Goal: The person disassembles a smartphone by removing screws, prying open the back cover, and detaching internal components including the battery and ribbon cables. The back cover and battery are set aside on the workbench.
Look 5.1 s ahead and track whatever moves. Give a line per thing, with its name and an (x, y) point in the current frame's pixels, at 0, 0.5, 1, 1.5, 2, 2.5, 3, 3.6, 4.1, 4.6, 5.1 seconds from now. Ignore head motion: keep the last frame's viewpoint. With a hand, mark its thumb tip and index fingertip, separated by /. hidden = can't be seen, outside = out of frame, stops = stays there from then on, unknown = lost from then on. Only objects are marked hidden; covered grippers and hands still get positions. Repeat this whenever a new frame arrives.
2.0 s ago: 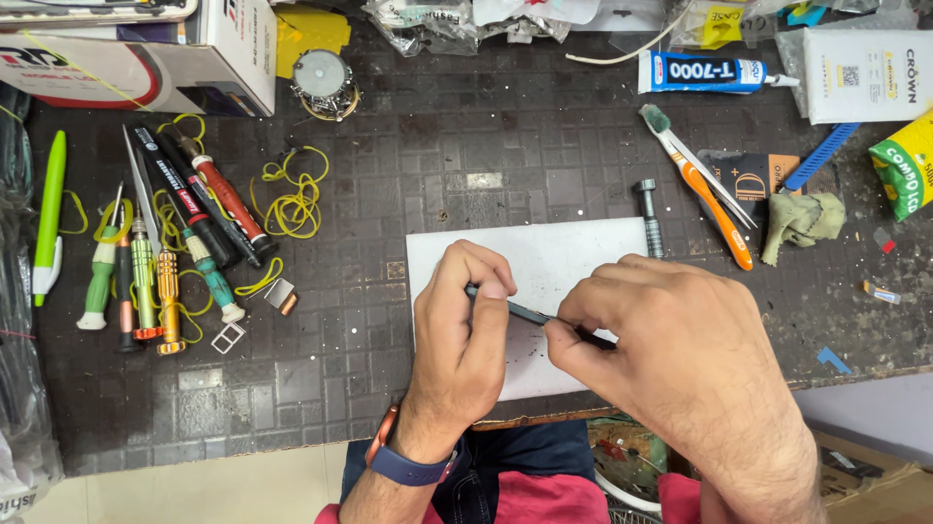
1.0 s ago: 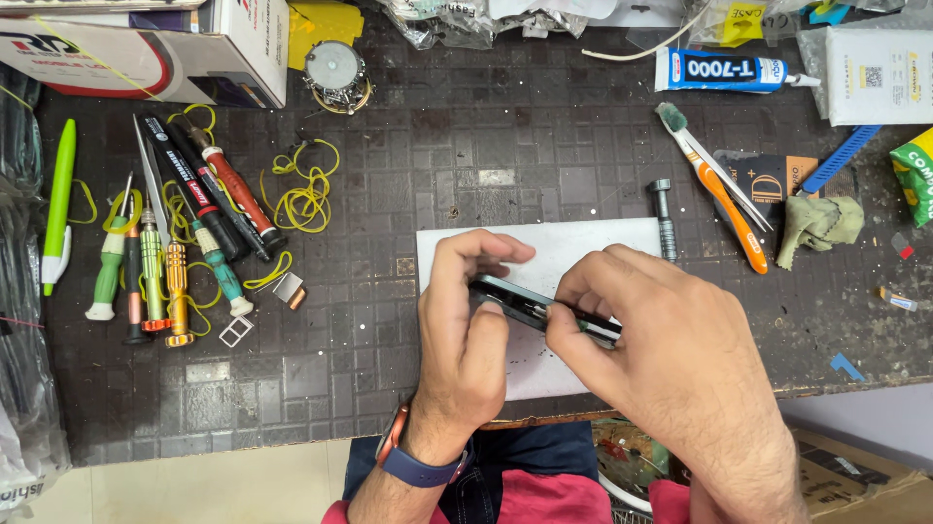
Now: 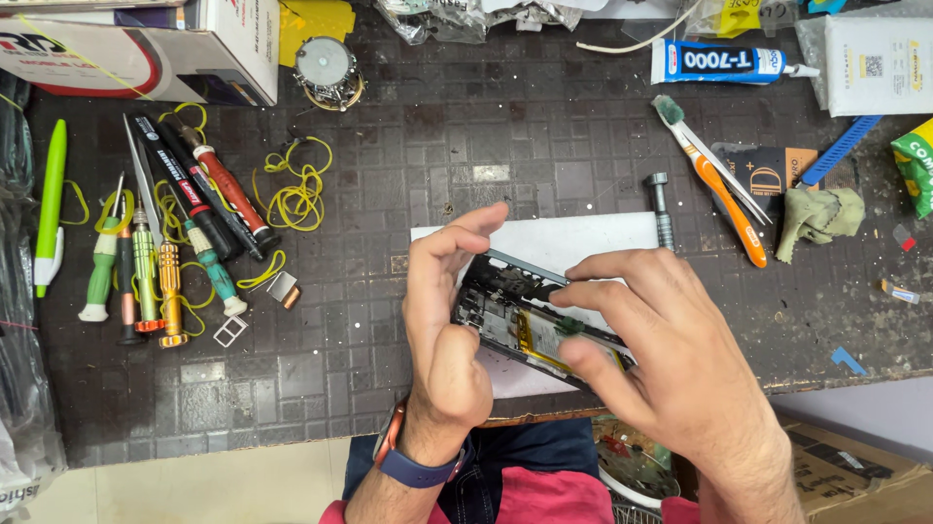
smartphone body: (536, 338) (539, 339) (542, 315) (554, 304) (572, 295) (577, 304) (549, 334) (540, 336) stops
black phone back frame: (557, 288) (554, 304) (557, 283) (583, 266) (604, 270) (600, 281) (557, 304) (590, 259) (607, 245) (601, 286) (551, 194)
yellow-edged phone battery: (554, 344) (557, 346) (560, 324) (573, 308) (597, 305) (601, 315) (574, 320) (560, 333) stops
white foam mat: (539, 294) (539, 294) (539, 294) (539, 294) (539, 294) (539, 294) (539, 294) (539, 294) (539, 294) (538, 324) (543, 326)
left hand: (469, 331)/(481, 240) (459, 338)/(448, 237) (404, 332)/(384, 242) (419, 309)/(391, 230) (459, 261)/(461, 245) (488, 326)/(483, 308) (426, 309)/(429, 298) (432, 296)/(434, 282) (505, 268)/(507, 249) (498, 290)/(502, 281) (475, 263)/(471, 247)
right hand: (564, 347)/(567, 296) (572, 394)/(581, 348) (570, 351)/(596, 333) (596, 321)/(613, 308) (606, 317)/(624, 313) (602, 328)/(623, 325) (577, 357)/(587, 348) (567, 362)/(589, 314) (612, 323)/(611, 293) (659, 327)/(640, 322) (625, 176)/(591, 173)

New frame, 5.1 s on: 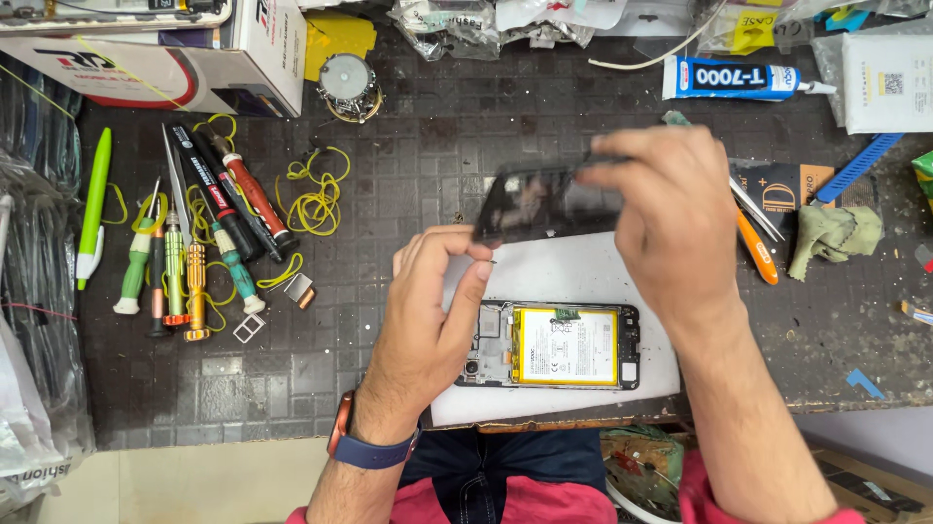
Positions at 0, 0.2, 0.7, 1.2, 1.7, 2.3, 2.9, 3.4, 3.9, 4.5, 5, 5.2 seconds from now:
black phone back frame: (561, 201) (555, 122) (556, 167) stops
left hand: (483, 266)/(480, 250) (461, 247)/(458, 237) (467, 247)/(458, 237) (484, 260)/(476, 244) (464, 250)/(461, 236) (430, 241)/(416, 226) (431, 244)/(420, 229) (436, 243)/(425, 228) stops
right hand: (634, 185)/(601, 181) (622, 134)/(595, 132) (649, 127)/(616, 126) (496, 262)/(505, 248) (537, 192)/(544, 189) (627, 181)/(626, 171) (484, 388)/(482, 349) stops

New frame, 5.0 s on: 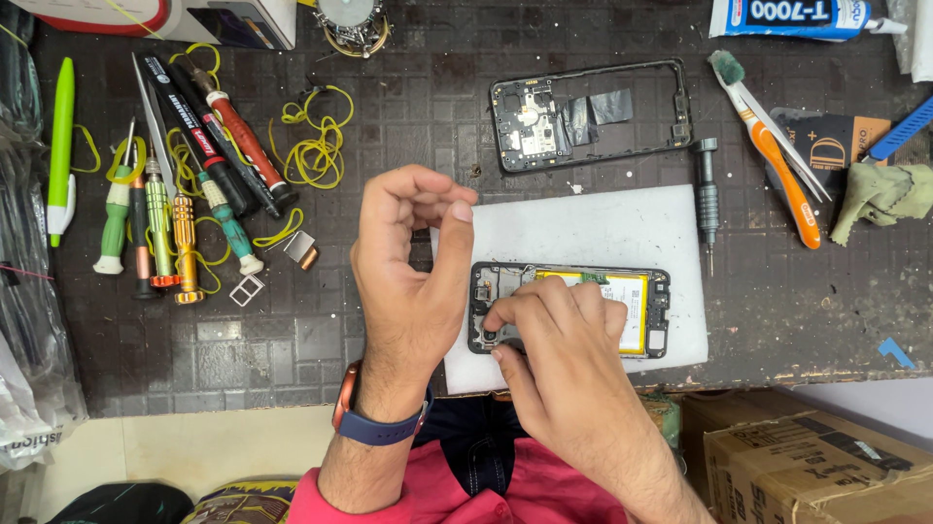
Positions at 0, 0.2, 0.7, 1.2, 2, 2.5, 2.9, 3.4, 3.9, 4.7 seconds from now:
rear camera module: (490, 335) (491, 336) (496, 338) (499, 339) (556, 323) (538, 126) (529, 128) stops
right hand: (501, 357)/(492, 321) (503, 356)/(492, 323) (506, 353)/(493, 327) (507, 355)/(491, 337) (561, 336)/(558, 309) (551, 144)/(549, 108) (570, 279)/(571, 245) (502, 317)/(493, 298) (498, 332)/(498, 312) (571, 154)/(575, 139)

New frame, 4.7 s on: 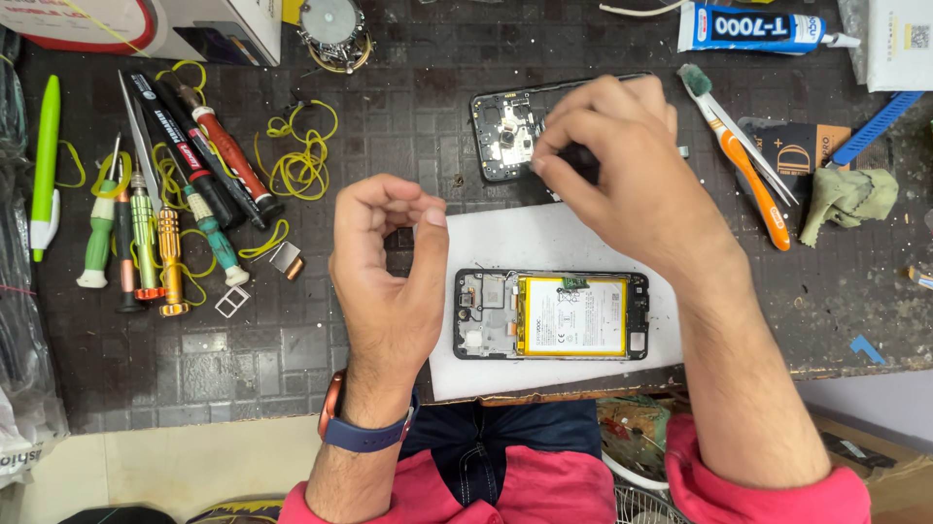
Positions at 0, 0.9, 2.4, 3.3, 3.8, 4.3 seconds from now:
left hand: (435, 211)/(413, 191) (488, 247)/(461, 201) (479, 321)/(460, 314) (468, 306)/(453, 301) (479, 339)/(461, 306) (470, 320)/(464, 306)
right hand: (544, 162)/(548, 148) (564, 353)/(585, 272) (558, 387)/(589, 287) stops

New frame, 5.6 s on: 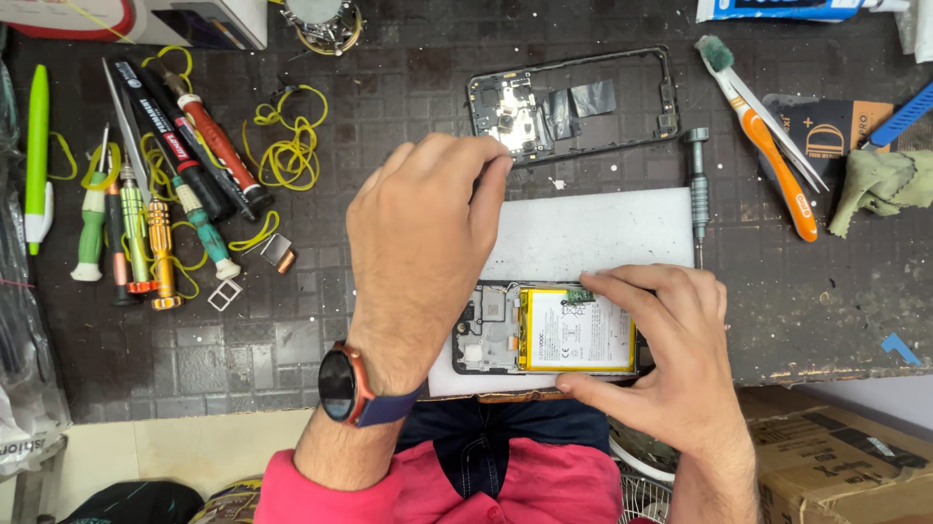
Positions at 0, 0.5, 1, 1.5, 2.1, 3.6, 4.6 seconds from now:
yellow-edged phone battery: (577, 329) (577, 329) (577, 329) (577, 329) (577, 329) (563, 332) (581, 398)
small front camera module: (509, 154) (527, 149) (527, 149) (527, 149) (527, 149) hidden hidden
left hand: (501, 164)/(491, 157) (485, 206)/(479, 168) (486, 387)/(449, 281) (386, 333)/(355, 242) (499, 390)/(437, 267) (552, 385)/(511, 275) (532, 380)/(511, 272)
right hand: (559, 384)/(592, 281) (559, 382)/(592, 280) (564, 376)/(592, 280) (567, 375)/(593, 283) (567, 377)/(591, 281) (591, 295)/(586, 285) (587, 400)/(611, 404)

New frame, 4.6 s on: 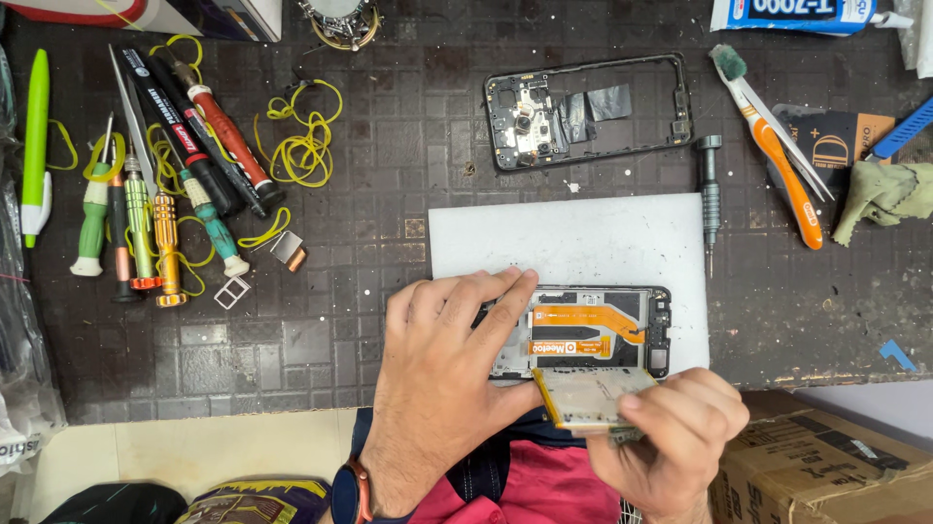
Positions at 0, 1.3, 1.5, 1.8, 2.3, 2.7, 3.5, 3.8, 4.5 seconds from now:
yellow-edged phone battery: (595, 400) (738, 222) (689, 110) (645, 55) (655, 57) stops
right hand: (599, 402)/(626, 407) (778, 246)/(794, 220) (737, 81)/(729, 66) (687, 24)/(683, 12) (702, 78)/(714, 45) (664, 311)/(692, 280) (650, 330)/(684, 329) (654, 326)/(683, 328) (656, 323)/(691, 325)

